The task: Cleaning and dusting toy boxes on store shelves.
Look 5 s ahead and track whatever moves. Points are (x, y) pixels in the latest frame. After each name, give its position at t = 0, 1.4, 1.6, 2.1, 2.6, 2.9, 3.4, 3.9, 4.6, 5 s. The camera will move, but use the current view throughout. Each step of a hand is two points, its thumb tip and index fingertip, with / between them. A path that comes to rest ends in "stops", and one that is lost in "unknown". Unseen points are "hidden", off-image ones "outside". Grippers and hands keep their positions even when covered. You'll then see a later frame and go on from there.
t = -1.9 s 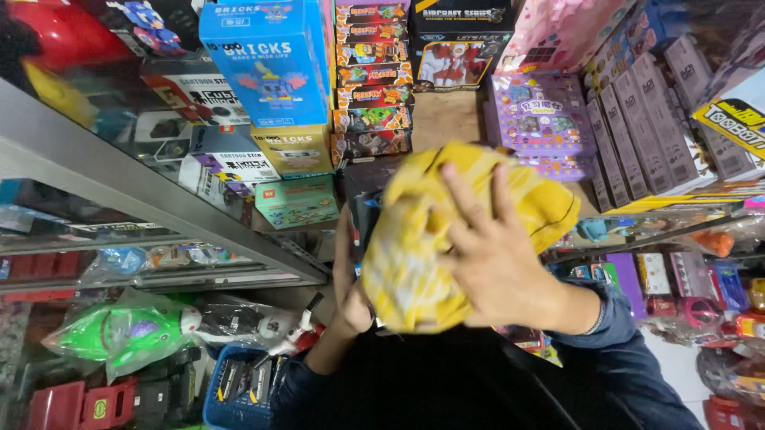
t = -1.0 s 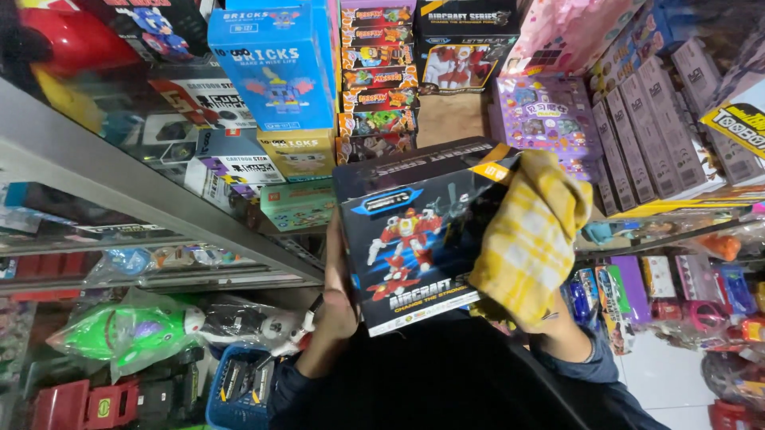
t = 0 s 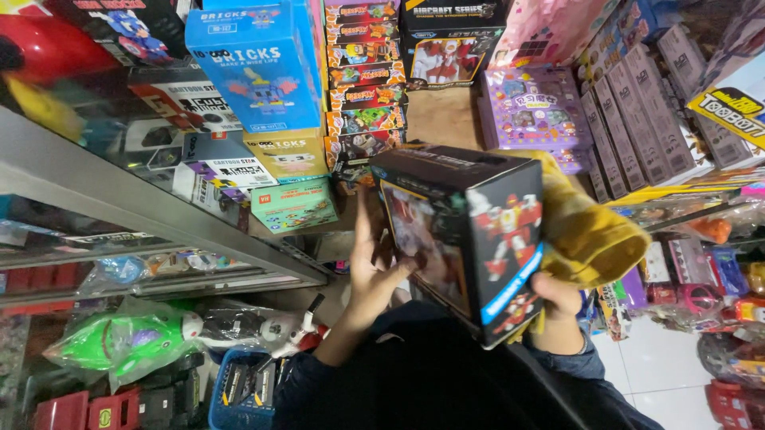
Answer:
yellow checked cloth: (586, 233) (438, 210) (425, 253) (437, 253) (435, 272) (459, 253) (466, 227) (438, 210) (466, 246) (419, 274)
black Aircraft Series robot box: (460, 236) hidden (431, 172) (401, 181) (401, 183) (387, 197) (380, 203) (383, 205) (388, 208) (385, 179)
left hand: (417, 262)/(362, 186) (384, 281)/(376, 232) (381, 276)/(370, 229) (360, 251)/(314, 193) (360, 241)/(307, 190) (350, 258)/(305, 196) (387, 275)/(341, 203) (372, 286)/(353, 211) (350, 256)/(312, 202) (341, 247)/(308, 204)
right hand: (524, 283)/(532, 211) (404, 293)/(403, 225) (430, 293)/(413, 273) (431, 310)/(412, 268) (436, 318)/(441, 304) (455, 306)/(466, 275) (449, 276)/(445, 231) (415, 284)/(399, 223) (443, 306)/(437, 245) (429, 317)/(434, 307)

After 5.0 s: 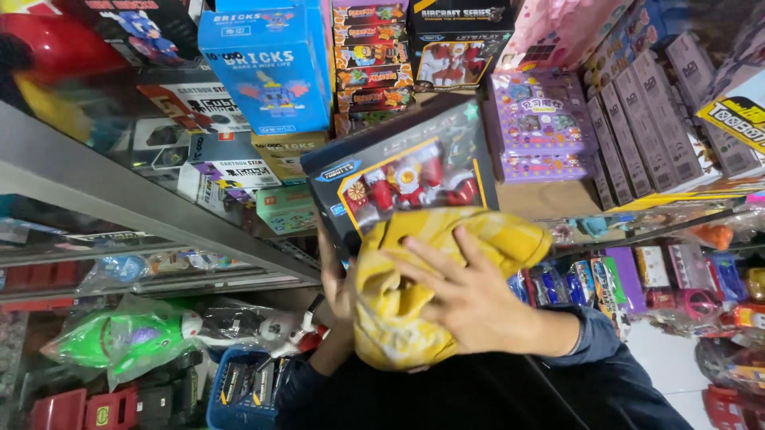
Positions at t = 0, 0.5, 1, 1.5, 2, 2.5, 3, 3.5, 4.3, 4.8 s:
yellow checked cloth: (430, 281) (445, 249) (464, 218) (462, 270) (461, 226) (454, 194) (475, 230) (464, 256) (491, 219) (523, 178)
black Aircraft Series robot box: (400, 185) (420, 166) (368, 214) (396, 208) (387, 194) (364, 193) (400, 211) (388, 191) (446, 153) (507, 103)
left hand: (355, 251)/(322, 207) (354, 231)/(394, 211) (382, 279)/(341, 212) (358, 265)/(318, 207) (364, 262)/(328, 204) (386, 271)/(357, 214) (356, 267)/(322, 208) (349, 264)/(320, 212) (402, 218)/(373, 159) (467, 171)/(434, 122)
right hand: (440, 324)/(445, 314) (445, 299)/(444, 279) (443, 266)/(427, 220) (442, 340)/(439, 269) (422, 299)/(420, 223) (408, 286)/(404, 191) (451, 301)/(445, 222) (463, 297)/(451, 255) (470, 261)/(466, 218) (493, 210)/(494, 163)

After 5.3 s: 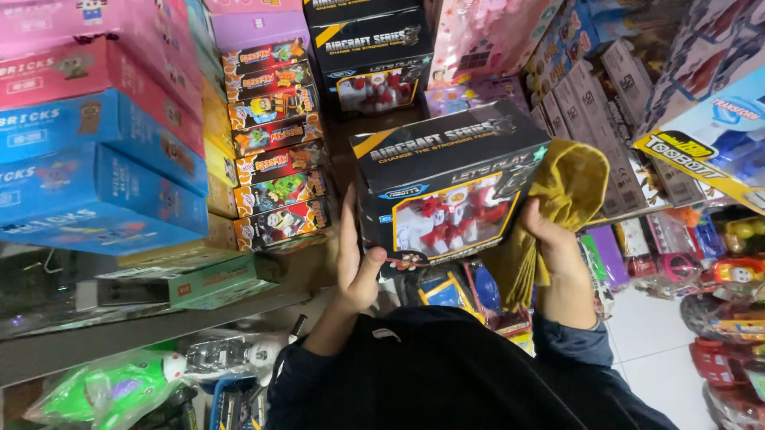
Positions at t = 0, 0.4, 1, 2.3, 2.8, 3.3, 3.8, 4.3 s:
yellow checked cloth: (559, 203) (535, 134) (471, 123) (466, 126) (457, 126) (481, 131) (489, 284) outside
black Aircraft Series robot box: (445, 189) (436, 121) (393, 106) (388, 107) (375, 100) (376, 107) stops
left hand: (379, 246)/(350, 188) (382, 179)/(358, 130) (391, 142)/(332, 113) (382, 148)/(331, 135) (394, 153)/(347, 138) (365, 174)/(344, 147) (358, 345)/(354, 273) outside
right hand: (533, 198)/(529, 172) (491, 155)/(503, 122) (442, 133)/(462, 101) (441, 144)/(444, 134) (434, 145)/(436, 132) (458, 147)/(468, 121) (479, 306)/(478, 271) outside

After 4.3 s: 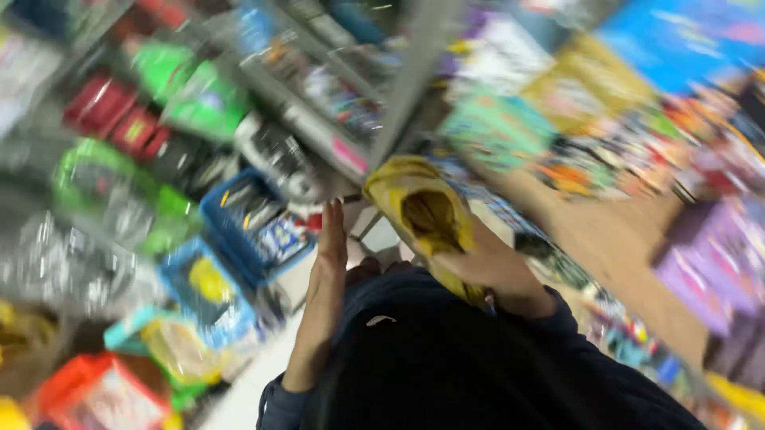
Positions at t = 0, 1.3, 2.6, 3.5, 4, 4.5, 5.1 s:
yellow checked cloth: (421, 215) (249, 170) (290, 170) (612, 361) (628, 377) (596, 365) (673, 371)
black Aircraft Series robot box: (243, 205) (243, 205) (252, 189) (455, 221) (478, 294) (472, 280) (506, 295)
left hand: (325, 256)/(328, 203) (186, 222)/(189, 217) (192, 205)/(166, 189) (392, 230)/(409, 121) (450, 270)/(491, 197) (453, 259)/(477, 186) (511, 282)/(546, 209)
right hand: (417, 246)/(407, 204) (246, 179)/(251, 173) (279, 187)/(282, 173) (540, 262)/(558, 237) (560, 363)/(598, 319) (555, 373)/(574, 346) (597, 376)/(625, 351)

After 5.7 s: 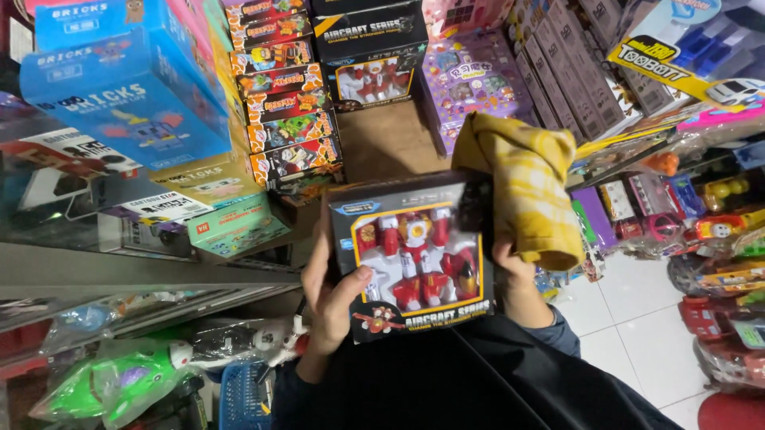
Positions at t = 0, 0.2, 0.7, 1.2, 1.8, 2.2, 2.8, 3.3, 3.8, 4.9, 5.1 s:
yellow checked cloth: (526, 185) (518, 203) (498, 225) (494, 184) (485, 183) (491, 150) (485, 136) (485, 155) (489, 164) (500, 142) (496, 140)
black Aircraft Series robot box: (412, 258) (407, 255) (376, 235) (371, 224) (351, 198) (376, 211) (372, 207) (363, 199) (355, 170) (360, 137) (355, 127)
left hand: (369, 273)/(332, 201) (352, 265)/(310, 199) (327, 253)/(284, 193) (317, 238)/(285, 170) (293, 216)/(259, 151) (295, 212)/(262, 149) (301, 211)/(254, 139) (286, 194)/(255, 134) (270, 147)/(240, 89) (275, 77)/(252, 32) (277, 73)/(249, 30)
right hand: (521, 229)/(505, 201) (518, 230)/(504, 203) (508, 222)/(498, 197) (489, 205)/(486, 178) (472, 191)/(477, 154) (468, 187)/(472, 156) (472, 190)/(475, 164) (476, 191)/(485, 163) (478, 184)/(491, 157) (467, 148)/(495, 119) (464, 142)/(494, 112)

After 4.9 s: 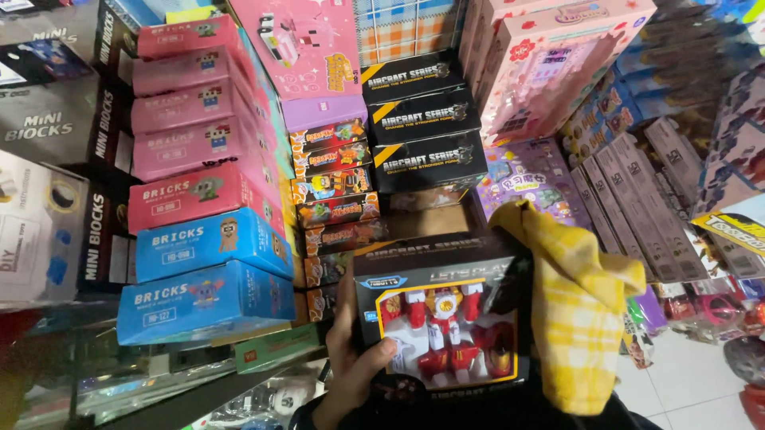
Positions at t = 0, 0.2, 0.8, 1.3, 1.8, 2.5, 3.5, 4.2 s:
yellow checked cloth: (576, 305) (575, 310) (573, 299) (554, 297) (568, 286) (578, 233) (579, 236) (614, 220)
black Aircraft Series robot box: (440, 320) (438, 317) (417, 289) (401, 287) (422, 282) (447, 296) (438, 284) (475, 277)
left hand: (390, 341)/(356, 257) (393, 341)/(355, 260) (362, 321)/(326, 245) (351, 312)/(311, 243) (376, 308)/(337, 230) (387, 306)/(351, 222) (384, 307)/(340, 211) (422, 313)/(395, 208)
right hand: (540, 306)/(569, 274) (541, 308)/(571, 274) (544, 311)/(560, 246) (515, 280)/(527, 215) (500, 244)/(508, 214) (500, 223)/(508, 203) (509, 208)/(526, 197) (534, 272)/(533, 261)

